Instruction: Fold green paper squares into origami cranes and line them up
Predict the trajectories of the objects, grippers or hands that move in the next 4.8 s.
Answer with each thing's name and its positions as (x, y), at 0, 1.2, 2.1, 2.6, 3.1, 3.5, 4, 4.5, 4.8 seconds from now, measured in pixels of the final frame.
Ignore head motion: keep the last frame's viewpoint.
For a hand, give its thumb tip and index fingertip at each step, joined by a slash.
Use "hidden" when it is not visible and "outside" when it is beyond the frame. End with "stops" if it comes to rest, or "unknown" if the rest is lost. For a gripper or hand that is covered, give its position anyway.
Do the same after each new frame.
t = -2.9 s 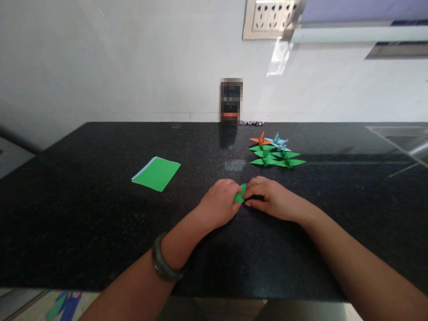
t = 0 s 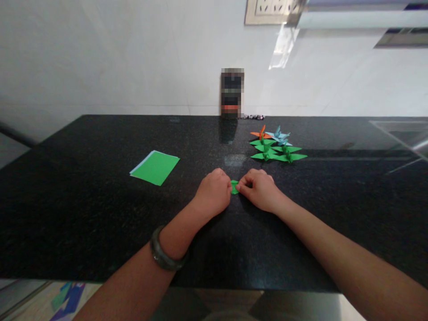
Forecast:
left hand: (230, 185)/(229, 189) (230, 198)/(233, 193) (231, 185)/(230, 189) (234, 193)/(233, 194) (232, 192)/(233, 197) (231, 192)/(231, 199) (231, 192)/(230, 199) (230, 191)/(229, 197) (228, 190)/(228, 196)

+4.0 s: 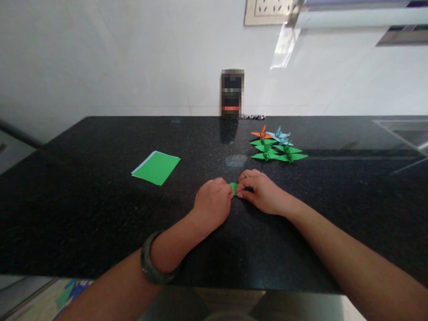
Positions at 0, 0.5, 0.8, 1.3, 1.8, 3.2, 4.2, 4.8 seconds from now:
left hand: (230, 192)/(230, 198) (229, 190)/(228, 196) (227, 189)/(227, 195) (228, 189)/(227, 195) (228, 196)/(238, 192) (229, 196)/(237, 190) (227, 195)/(232, 197) (228, 190)/(230, 195)
right hand: (238, 193)/(238, 196) (237, 187)/(237, 192) (237, 188)/(236, 191) (239, 189)/(238, 193) (239, 188)/(240, 190) (238, 207)/(242, 216) (235, 196)/(231, 198) (236, 193)/(234, 195)

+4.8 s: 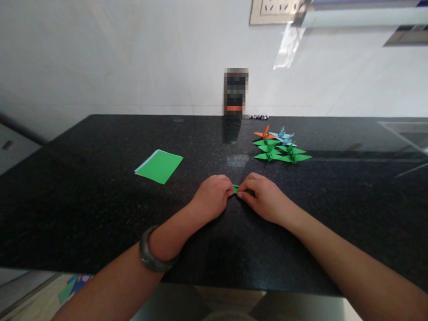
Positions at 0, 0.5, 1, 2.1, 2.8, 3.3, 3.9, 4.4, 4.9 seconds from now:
left hand: (231, 190)/(234, 195) (230, 189)/(231, 196) (231, 189)/(231, 193) (230, 188)/(231, 191) (229, 201)/(232, 194) (232, 203)/(232, 201) (231, 206)/(237, 194) (232, 207)/(236, 196) (228, 207)/(235, 193)
right hand: (240, 193)/(238, 195) (240, 191)/(240, 197) (240, 190)/(241, 196) (242, 192)/(237, 193) (241, 200)/(241, 201) (241, 198)/(240, 200) (241, 199)/(235, 191) (249, 215)/(248, 190) (239, 221)/(241, 190)

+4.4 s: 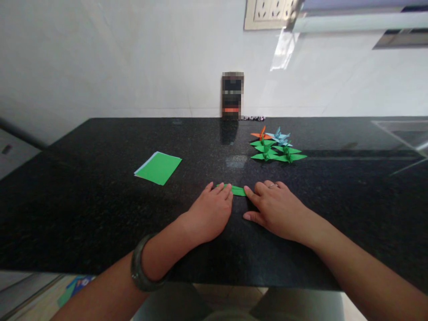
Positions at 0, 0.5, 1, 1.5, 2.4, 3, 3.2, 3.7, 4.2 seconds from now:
partly folded green paper crane: (236, 191) (233, 190) (235, 189) (235, 174) (239, 176) (240, 177) (242, 179) stops
left hand: (229, 207)/(233, 195) (225, 206)/(232, 193) (231, 192)/(230, 196) (229, 179)/(230, 180) (236, 184)/(240, 183) (237, 185)/(239, 185) (234, 185)/(240, 182) (237, 184)/(242, 183) (237, 186)/(241, 186)
right hand: (246, 214)/(245, 190) (235, 219)/(237, 190) (242, 194)/(238, 190) (241, 178)/(246, 184) (242, 182)/(231, 181) (245, 184)/(237, 184) (247, 185)/(240, 185) (248, 183)/(245, 188) (248, 183)/(243, 187)

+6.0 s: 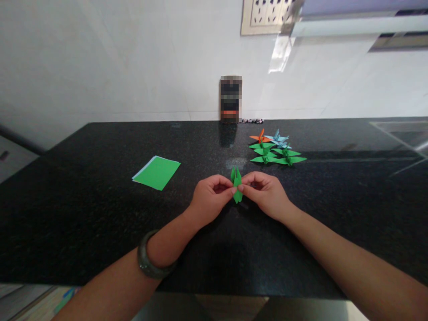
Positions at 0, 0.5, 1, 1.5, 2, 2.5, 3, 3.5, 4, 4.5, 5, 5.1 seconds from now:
left hand: (239, 190)/(234, 190) (240, 188)/(235, 186) (239, 187)/(234, 189) (240, 187)/(238, 187) (236, 186)/(237, 190) (238, 184)/(236, 191) (245, 193)/(240, 198) (235, 190)/(236, 198) (238, 191)/(238, 195) (237, 191)/(238, 200) stops
right hand: (238, 187)/(240, 187) (238, 188)/(242, 189) (238, 187)/(241, 187) (238, 188)/(238, 182) (234, 190)/(237, 184) (238, 185)/(237, 185) (243, 178)/(244, 188) (242, 189)/(238, 188) (242, 186)/(240, 191) (242, 190)/(240, 189) stops

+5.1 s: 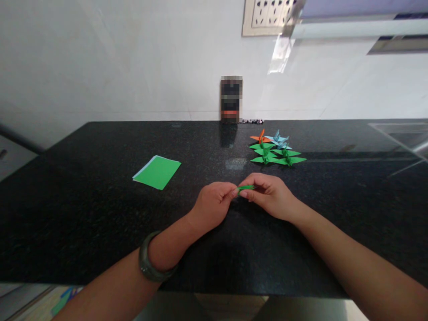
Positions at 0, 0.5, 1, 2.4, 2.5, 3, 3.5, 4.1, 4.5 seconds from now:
left hand: (237, 191)/(237, 199) (237, 190)/(239, 199) (239, 189)/(240, 196) (244, 189)/(237, 187) (241, 187)/(234, 188) (247, 200)/(243, 202) (243, 194)/(243, 199) (241, 190)/(243, 194) (241, 192)/(242, 198)
right hand: (241, 193)/(240, 192) (241, 190)/(242, 193) (237, 187)/(239, 189) (241, 193)/(240, 201) (240, 194)/(238, 199) (242, 185)/(246, 187) (242, 184)/(249, 178) (248, 184)/(247, 192) (247, 181)/(248, 185)

